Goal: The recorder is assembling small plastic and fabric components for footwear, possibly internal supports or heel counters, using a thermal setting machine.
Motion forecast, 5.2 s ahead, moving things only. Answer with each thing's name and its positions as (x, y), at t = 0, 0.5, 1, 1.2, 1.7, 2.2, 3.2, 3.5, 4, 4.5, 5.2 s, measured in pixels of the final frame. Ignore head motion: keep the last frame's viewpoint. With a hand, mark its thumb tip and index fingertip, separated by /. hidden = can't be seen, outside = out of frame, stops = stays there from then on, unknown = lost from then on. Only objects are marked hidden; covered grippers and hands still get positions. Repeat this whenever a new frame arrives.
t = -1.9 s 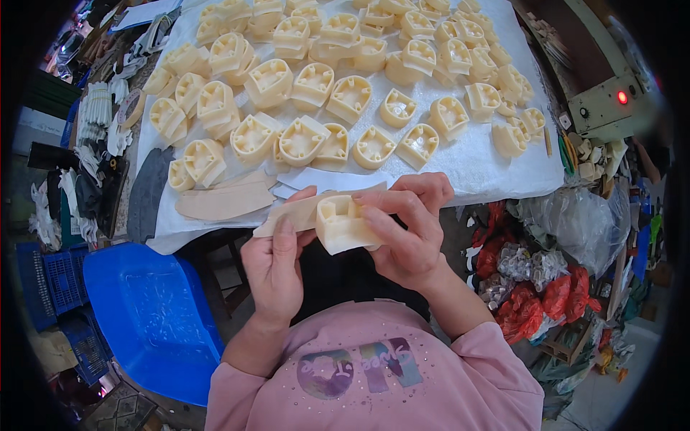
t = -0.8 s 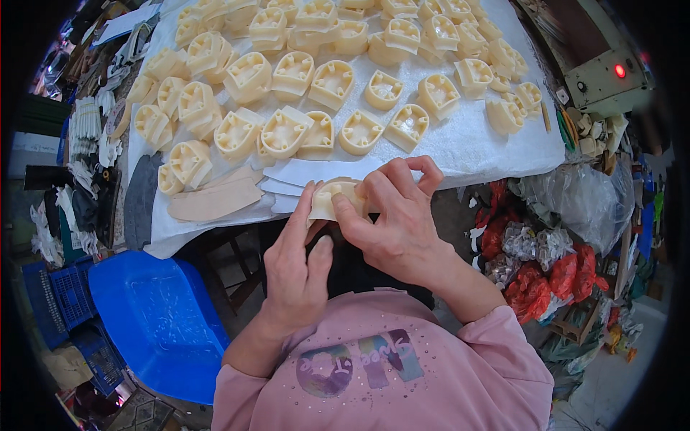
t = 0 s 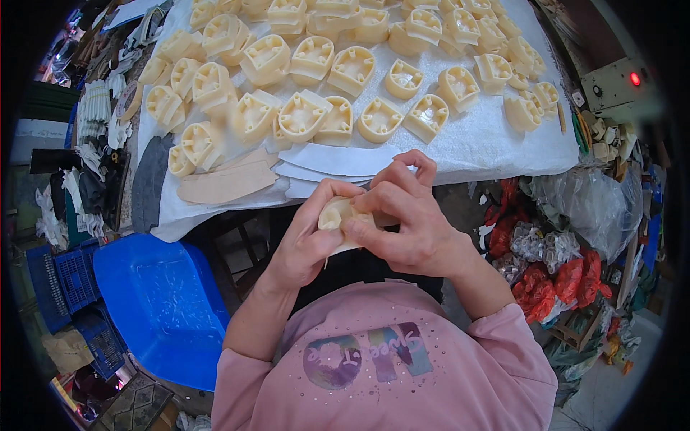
cream plastic heel block: (341, 220) (348, 205) (348, 217) (352, 229) (346, 228) (331, 224) (316, 206) (335, 213) (349, 212) (341, 206) (358, 217)
beige fabric strip: (332, 201) (371, 225) (368, 233) (365, 240) (324, 211) (360, 190) (328, 184) (345, 191) (344, 191) (342, 203) (355, 217)
left hand: (339, 228)/(359, 191) (325, 231)/(327, 214) (342, 216)/(329, 213) (342, 217)/(330, 219) (337, 244)/(357, 198) (332, 238)/(322, 174) (317, 215)/(311, 181) (330, 219)/(329, 188) (351, 224)/(346, 193) (319, 194)/(356, 201) (345, 198)/(379, 218)
right hand: (370, 235)/(349, 229) (372, 219)/(358, 205) (371, 229)/(352, 213) (371, 234)/(350, 221) (364, 241)/(354, 221) (387, 221)/(392, 171) (440, 200)/(424, 188) (383, 186)/(371, 164) (366, 219)/(349, 179) (375, 207)/(367, 188) (375, 200)/(373, 189)

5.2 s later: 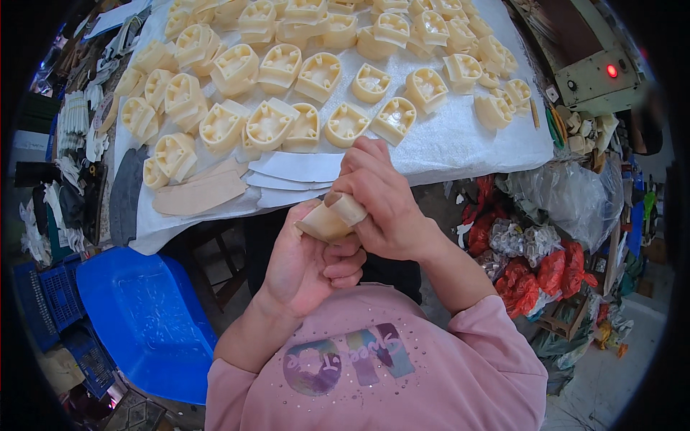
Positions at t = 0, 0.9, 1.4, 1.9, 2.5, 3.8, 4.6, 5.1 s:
cream plastic heel block: (326, 221) (307, 208) (322, 221) (331, 233) (324, 214) (281, 200) (256, 206) (225, 197)
beige fabric strip: (323, 222) (306, 175) (320, 196) (329, 208) (322, 188) (277, 171) (252, 178) (223, 172)
left hand: (313, 203)/(347, 221) (259, 181)/(302, 158) (272, 192)/(308, 160) (281, 234)/(336, 175) (301, 199)/(306, 156) (240, 187)/(268, 150) (225, 192)/(243, 157) (192, 185)/(213, 152)
right hand: (342, 204)/(339, 192) (341, 286)/(327, 217) (329, 254)/(312, 177) (329, 213)/(309, 188) (341, 203)/(307, 174) (336, 243)/(331, 225) (331, 241)/(331, 236) (338, 251)/(338, 250)

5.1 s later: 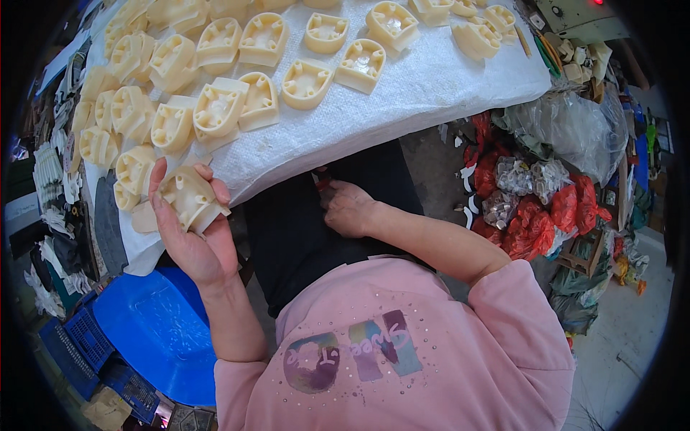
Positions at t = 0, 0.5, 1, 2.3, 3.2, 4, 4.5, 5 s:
cream plastic heel block: (191, 199) (189, 202) (181, 209) (187, 209) (267, 179) (276, 191) (267, 187) (273, 185)
beige fabric strip: (181, 173) (181, 176) (171, 185) (176, 184) (246, 178) (263, 162) (274, 162) (272, 157)
white curved fabric strip: hidden hidden hidden (454, 90) (422, 3) stops
pale gray curved fabric strip: hidden hidden hidden (548, 9) outside stops
left hand: (152, 198)/(167, 156) (153, 203)/(165, 158) (148, 213)/(156, 169) (154, 208)/(162, 169) (187, 200)/(231, 133) (240, 190)/(258, 151) (230, 174)/(263, 143) (232, 177)/(259, 143)
right hand: (337, 221)/(338, 219) (331, 222)/(320, 217) (333, 230)/(325, 227) (554, 94)/(554, 69) (303, 199)/(290, 148) (294, 195)/(267, 153) (307, 203)/(277, 151) (300, 205)/(272, 155)

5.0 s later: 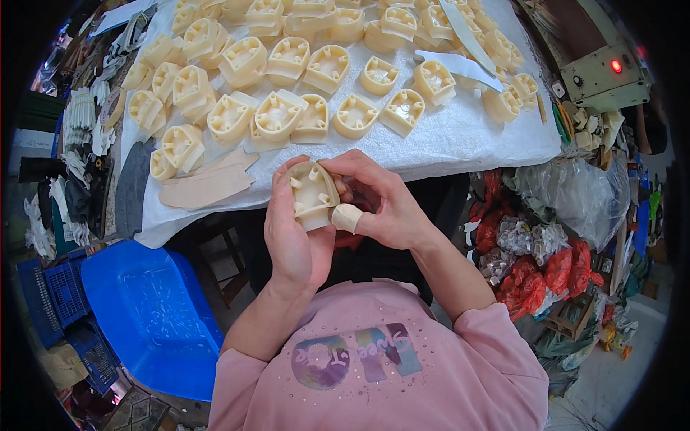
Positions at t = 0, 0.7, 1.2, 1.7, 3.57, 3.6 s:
cream plastic heel block: (313, 195) (318, 165) (312, 191) (356, 235) (322, 229) (324, 230)
beige fabric strip: (318, 171) (316, 160) (308, 165) (368, 248) (318, 256) (320, 259)
left hand: (279, 179)/(309, 156) (297, 203)/(284, 140) (306, 188)/(301, 152) (361, 232)/(375, 204) (315, 232)/(304, 216) (315, 234)/(305, 217)
right hand: (332, 217)/(317, 170) (334, 199)/(337, 152) (338, 211)/(330, 168) (344, 199)/(337, 210) stops

